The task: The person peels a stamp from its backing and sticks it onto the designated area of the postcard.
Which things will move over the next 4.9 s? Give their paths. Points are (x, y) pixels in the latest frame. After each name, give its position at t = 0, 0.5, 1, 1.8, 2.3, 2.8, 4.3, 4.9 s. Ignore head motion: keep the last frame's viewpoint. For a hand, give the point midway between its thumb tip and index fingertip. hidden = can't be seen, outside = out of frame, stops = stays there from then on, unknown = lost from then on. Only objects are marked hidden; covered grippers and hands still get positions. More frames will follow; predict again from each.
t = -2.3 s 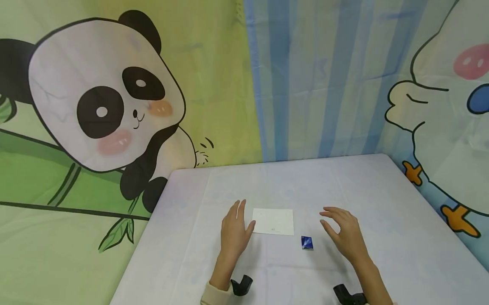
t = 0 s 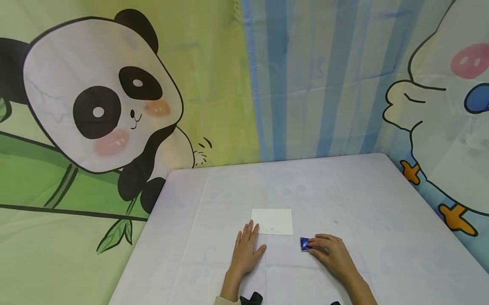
blue stamp: (306, 244) (305, 244) (301, 247) (294, 237) (293, 238) (293, 237) (289, 237) (289, 237)
left hand: (260, 237) (258, 236) (270, 239) (288, 244) stops
right hand: (308, 250) (308, 249) (302, 245) (296, 233) (294, 233) (294, 233) (289, 236) (288, 237)

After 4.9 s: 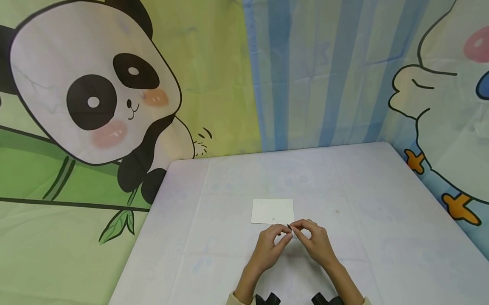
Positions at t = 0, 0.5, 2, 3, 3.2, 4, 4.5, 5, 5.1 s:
small translucent stamp backing: hidden hidden (291, 228) (300, 219) (305, 216) (333, 220) stops
right hand: (290, 229) (291, 229) (292, 229) (305, 218) (313, 216) (337, 221) (331, 226) (328, 229) (328, 229)

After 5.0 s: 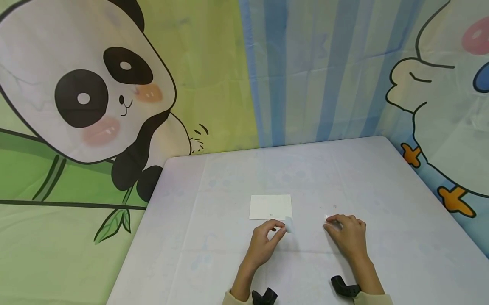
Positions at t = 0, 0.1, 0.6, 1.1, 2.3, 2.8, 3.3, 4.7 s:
left hand: (284, 230) (284, 230) (284, 229) (285, 230) (284, 230) (282, 227) (281, 225) (278, 219)
right hand: (326, 224) (325, 225) (325, 226) (315, 220) (293, 225) (293, 226) (292, 228) (289, 228)

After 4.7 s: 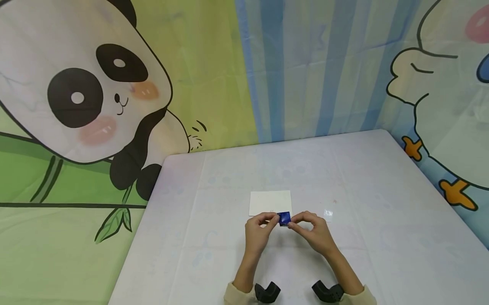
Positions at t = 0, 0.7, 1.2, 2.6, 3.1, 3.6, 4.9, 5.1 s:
blue stamp: (284, 219) (285, 200) stops
left hand: (277, 216) (278, 199) (278, 191) (278, 196) (279, 196) (278, 196) (260, 186) (253, 189)
right hand: (288, 225) (289, 206) (289, 198) (289, 201) (288, 201) (289, 202) (292, 195) (281, 196)

